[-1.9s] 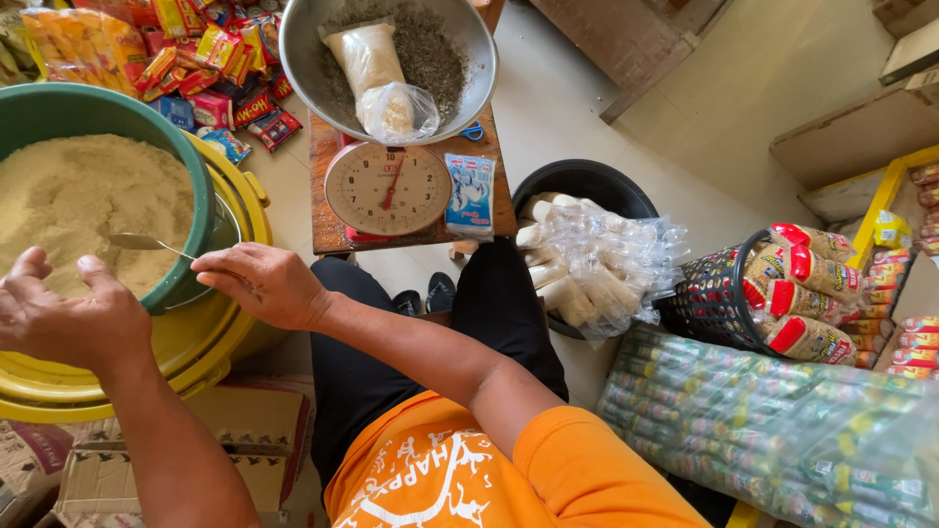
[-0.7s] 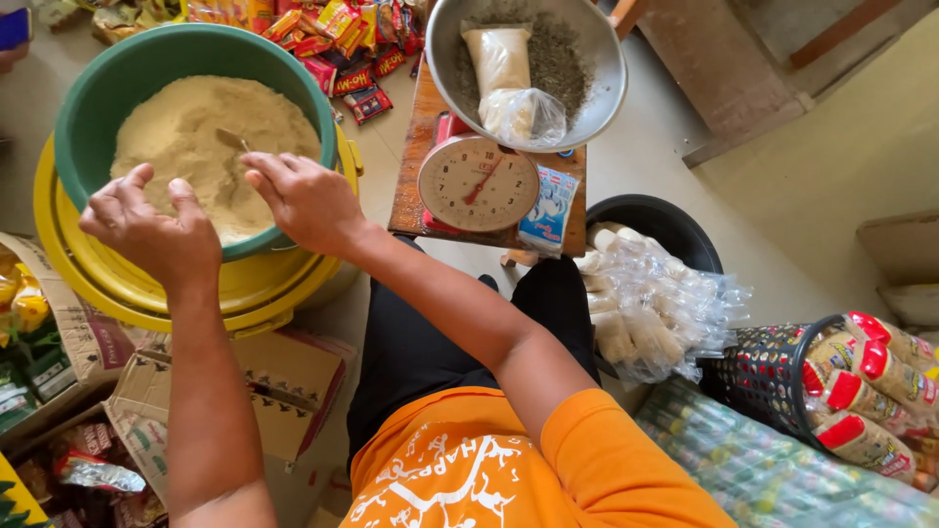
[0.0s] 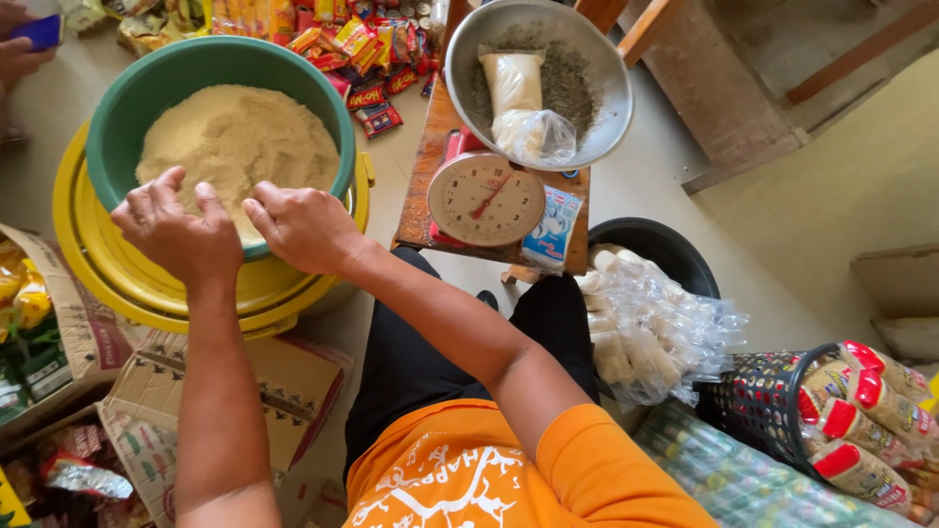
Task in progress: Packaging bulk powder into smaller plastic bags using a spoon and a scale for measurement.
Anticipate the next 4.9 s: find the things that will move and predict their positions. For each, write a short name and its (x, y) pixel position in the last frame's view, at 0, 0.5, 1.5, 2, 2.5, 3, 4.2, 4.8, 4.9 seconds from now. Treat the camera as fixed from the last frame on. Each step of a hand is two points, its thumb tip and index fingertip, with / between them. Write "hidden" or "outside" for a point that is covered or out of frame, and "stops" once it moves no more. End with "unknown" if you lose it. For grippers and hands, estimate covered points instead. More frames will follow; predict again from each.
gold metal spoon: (277, 188) (298, 196) (299, 182) (431, 170) (651, 190) (618, 179) (572, 176) (618, 158) (637, 157)
left hand: (198, 190)/(177, 171) (194, 193)/(173, 177) (194, 194)/(176, 180) (196, 190)/(181, 174) (398, 159)/(397, 140) (523, 142)/(529, 129) (517, 136)/(531, 117) (519, 136)/(524, 111) (504, 132)/(505, 103)
right hand: (248, 207)/(269, 212) (335, 181)/(321, 197) (379, 173)/(356, 185) (546, 184)/(507, 191) (761, 230)/(712, 217) (709, 200)/(668, 201) (599, 187)/(588, 178) (694, 186)/(661, 185) (733, 188)/(693, 185)

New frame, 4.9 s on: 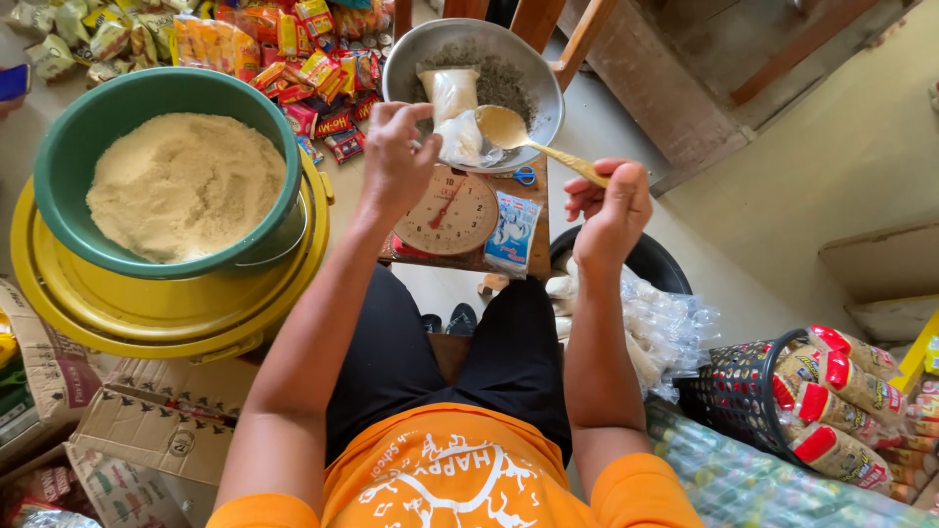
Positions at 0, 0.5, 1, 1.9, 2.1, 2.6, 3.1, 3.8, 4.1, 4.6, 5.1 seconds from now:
gold metal spoon: (544, 148) (396, 145) (208, 185) (236, 191) (254, 188) (266, 184) (261, 179) (325, 153) (466, 160) (561, 169) (527, 165)
left hand: (431, 137)/(428, 110) (146, 195)/(113, 174) (126, 212)/(99, 194) (126, 213)/(110, 196) (125, 212)/(109, 196) (123, 214)/(110, 197) (125, 213)/(110, 197) (128, 214)/(116, 198) (147, 212)/(127, 199) (374, 185)/(365, 167) (451, 140)/(442, 129)
right hand: (629, 169)/(597, 170) (488, 149)/(461, 160) (209, 187)/(223, 186) (275, 165)/(263, 178) (312, 166)/(296, 176) (325, 171)/(308, 178) (319, 168)/(303, 176) (428, 146)/(394, 155) (569, 171)/(527, 173) (660, 184)/(619, 180) (602, 165)/(572, 175)

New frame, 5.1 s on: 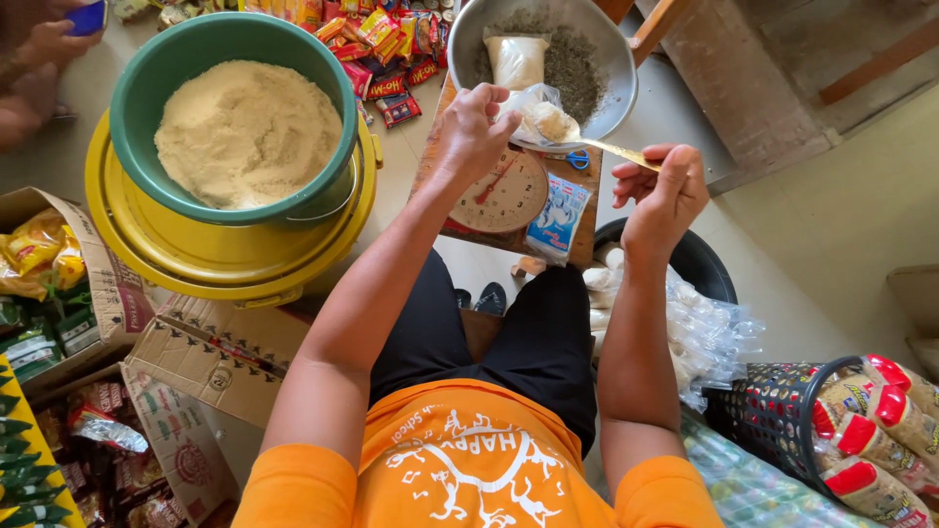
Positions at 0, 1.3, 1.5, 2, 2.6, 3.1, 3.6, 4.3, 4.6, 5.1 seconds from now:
gold metal spoon: (599, 144) (552, 142) (555, 137) (610, 118) (344, 108) (271, 156) (286, 167) (325, 145) (320, 146) (349, 118)
left hand: (516, 110)/(507, 97) (511, 106)/(521, 89) (510, 105)/(520, 87) (480, 97)/(479, 74) (213, 150)/(162, 122) (206, 149)/(174, 131) (204, 151)/(175, 132) (200, 153)/(178, 136) (203, 155)/(181, 136) (202, 159)/(184, 140)
right hand: (685, 152)/(647, 160) (580, 147)/(571, 144) (583, 147)/(573, 145) (710, 144)/(674, 141) (399, 107)/(379, 109) (269, 156)/(288, 160) (312, 124)/(303, 141) (378, 132)/(359, 137) (376, 133)/(358, 138) (450, 106)/(414, 115)

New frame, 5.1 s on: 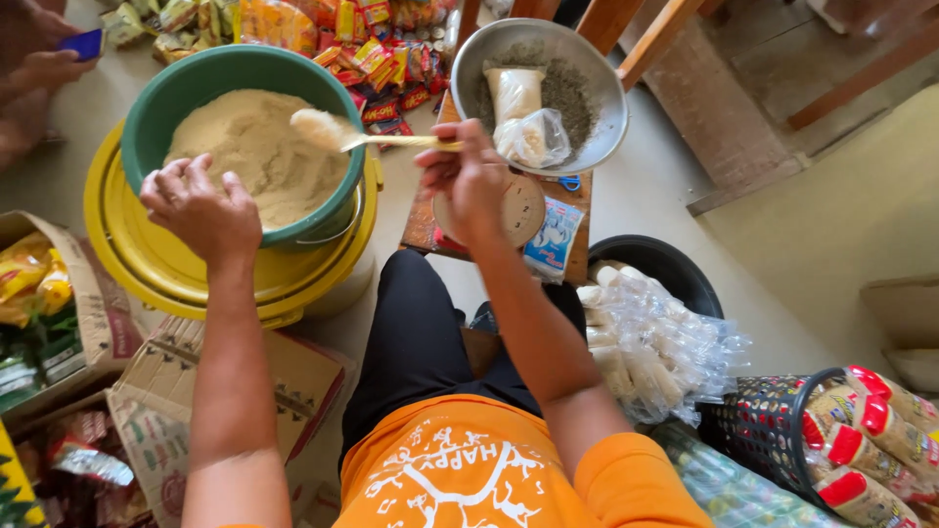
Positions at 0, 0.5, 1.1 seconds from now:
gold metal spoon: (376, 139) (644, 150) (638, 164)
left hand: (224, 178)/(207, 161) (246, 168)/(235, 144) (460, 164)/(454, 147)
right hand: (471, 128)/(437, 137) (764, 177)/(707, 166) (738, 184)/(689, 180)

